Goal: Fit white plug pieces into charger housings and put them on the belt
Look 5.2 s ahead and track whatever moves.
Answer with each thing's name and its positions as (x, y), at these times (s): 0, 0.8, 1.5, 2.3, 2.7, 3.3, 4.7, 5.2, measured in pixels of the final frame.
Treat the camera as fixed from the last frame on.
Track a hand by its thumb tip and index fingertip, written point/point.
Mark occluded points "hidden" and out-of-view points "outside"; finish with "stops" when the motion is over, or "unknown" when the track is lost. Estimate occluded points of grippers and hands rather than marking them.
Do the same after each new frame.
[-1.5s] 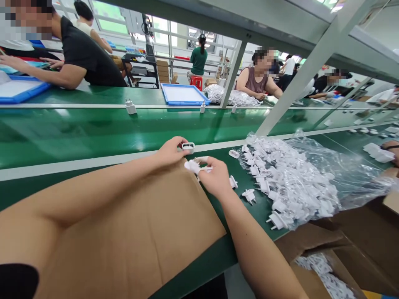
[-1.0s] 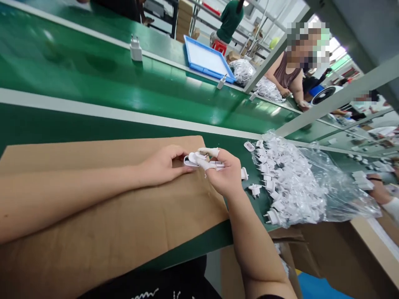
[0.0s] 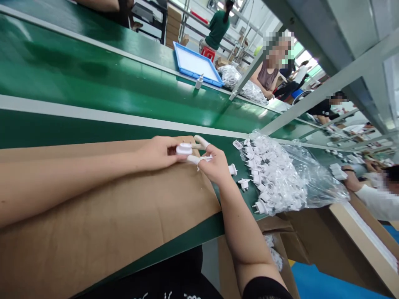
white charger housing: (184, 150) (122, 65) stops
handful of white plug pieces: (204, 159) (206, 152) (188, 145) (186, 149) (185, 149) (185, 148) stops
left hand: (188, 157)/(182, 154) (172, 168)/(172, 139) (180, 147)/(178, 146) (182, 150)/(180, 153) (182, 150)/(178, 153) (180, 149)/(177, 152) (180, 148)/(180, 149) (181, 144)/(179, 149)
right hand: (193, 157)/(194, 140) (204, 154)/(205, 146) (183, 144)/(182, 141) (182, 149)/(181, 144) (185, 153)/(181, 145) (183, 151)/(180, 148) (183, 150)/(183, 142) (183, 151)/(184, 142)

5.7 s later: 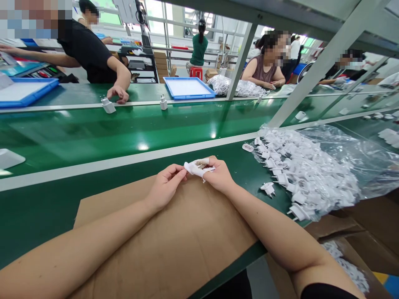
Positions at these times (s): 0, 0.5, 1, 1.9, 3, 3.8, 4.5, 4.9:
right hand: (192, 173)/(192, 166) (193, 172)/(194, 165) (193, 172)/(193, 162) (194, 169)/(196, 158) (192, 174)/(192, 162) (191, 175)/(192, 164) stops

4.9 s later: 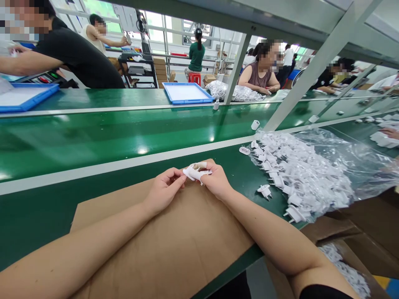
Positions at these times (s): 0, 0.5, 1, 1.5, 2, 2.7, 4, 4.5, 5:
white charger housing: (255, 125) (255, 125) (255, 125) (255, 125) (255, 125) (255, 125) (209, 133) (190, 154) (182, 189)
handful of white plug pieces: (193, 173) (193, 173) (207, 163) (195, 172) (194, 173) (200, 167) (193, 180) (212, 157) (198, 182)
left hand: (187, 176)/(185, 180) (186, 178)/(184, 182) (184, 177)/(181, 180) (187, 176)/(186, 178) (190, 177)/(188, 182) (190, 176)/(188, 180) (204, 137)/(214, 129) (191, 158)/(182, 153) (195, 193)/(193, 185)
right hand: (193, 176)/(191, 168) (191, 176)/(190, 168) (204, 163)/(203, 159) (193, 175)/(192, 168) (195, 175)/(193, 170) (197, 169)/(197, 164) (196, 183)/(190, 177) (208, 158)/(207, 153) (197, 182)/(190, 175)

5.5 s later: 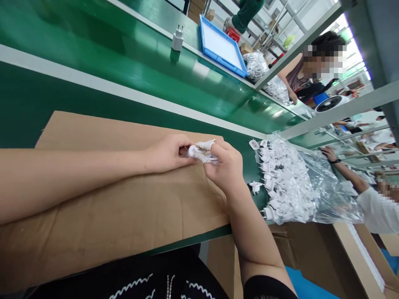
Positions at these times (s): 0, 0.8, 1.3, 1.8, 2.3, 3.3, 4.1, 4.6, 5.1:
white charger housing: (189, 152) (206, 158) (175, 78) hidden hidden hidden hidden hidden hidden
handful of white plug pieces: (201, 153) (227, 144) (247, 146) (209, 148) (213, 145) (214, 146) (217, 147) (218, 150) (208, 147)
left hand: (199, 162)/(193, 157) (200, 157)/(189, 153) (179, 87)/(171, 82) (210, 140)/(203, 140) (205, 143)/(201, 137) (202, 138)/(197, 138) (208, 141)/(203, 138) (209, 144)/(203, 144) (191, 117)/(184, 126)
right hand: (206, 157)/(203, 156) (220, 139)/(219, 127) (247, 150)/(247, 143) (201, 144)/(205, 136) (205, 145)/(207, 138) (209, 146)/(211, 142) (213, 145)/(214, 145) (214, 149)/(215, 150) (208, 152)/(206, 140)

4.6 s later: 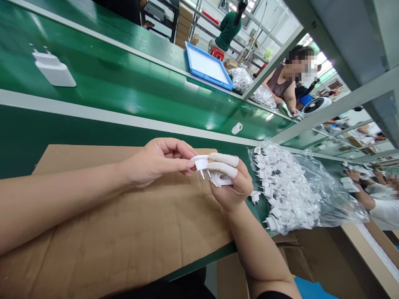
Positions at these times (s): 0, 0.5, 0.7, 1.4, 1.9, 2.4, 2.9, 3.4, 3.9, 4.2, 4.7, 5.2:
white charger housing: (237, 128) (237, 128) (237, 128) (222, 128) (210, 168) (194, 176) (194, 176) (200, 166) (173, 105) (209, 144) (227, 182) (220, 142)
handful of white plug pieces: (210, 169) (202, 163) (194, 174) (190, 174) (226, 156) (206, 172) (201, 173) (212, 168) (207, 161) (221, 163) (238, 201) (225, 159)
left hand: (200, 165)/(194, 165) (183, 137)/(178, 145) (184, 150)/(179, 144) (213, 131)/(221, 130) (207, 171)/(195, 166) (203, 182)/(201, 178) (198, 180)/(189, 172) (202, 170)/(192, 166) (176, 112)/(167, 112) (211, 145)/(202, 146) (202, 211)/(209, 161) (216, 153)/(206, 143)
right hand: (207, 167)/(207, 169) (203, 168)/(200, 156) (198, 181)/(190, 170) (196, 181)/(186, 171) (225, 159)/(222, 151) (209, 178)/(197, 168) (205, 178)/(202, 176) (202, 169)/(199, 152) (199, 159)/(198, 152) (208, 158)/(217, 135) (207, 190)/(244, 171) (210, 156)/(220, 138)

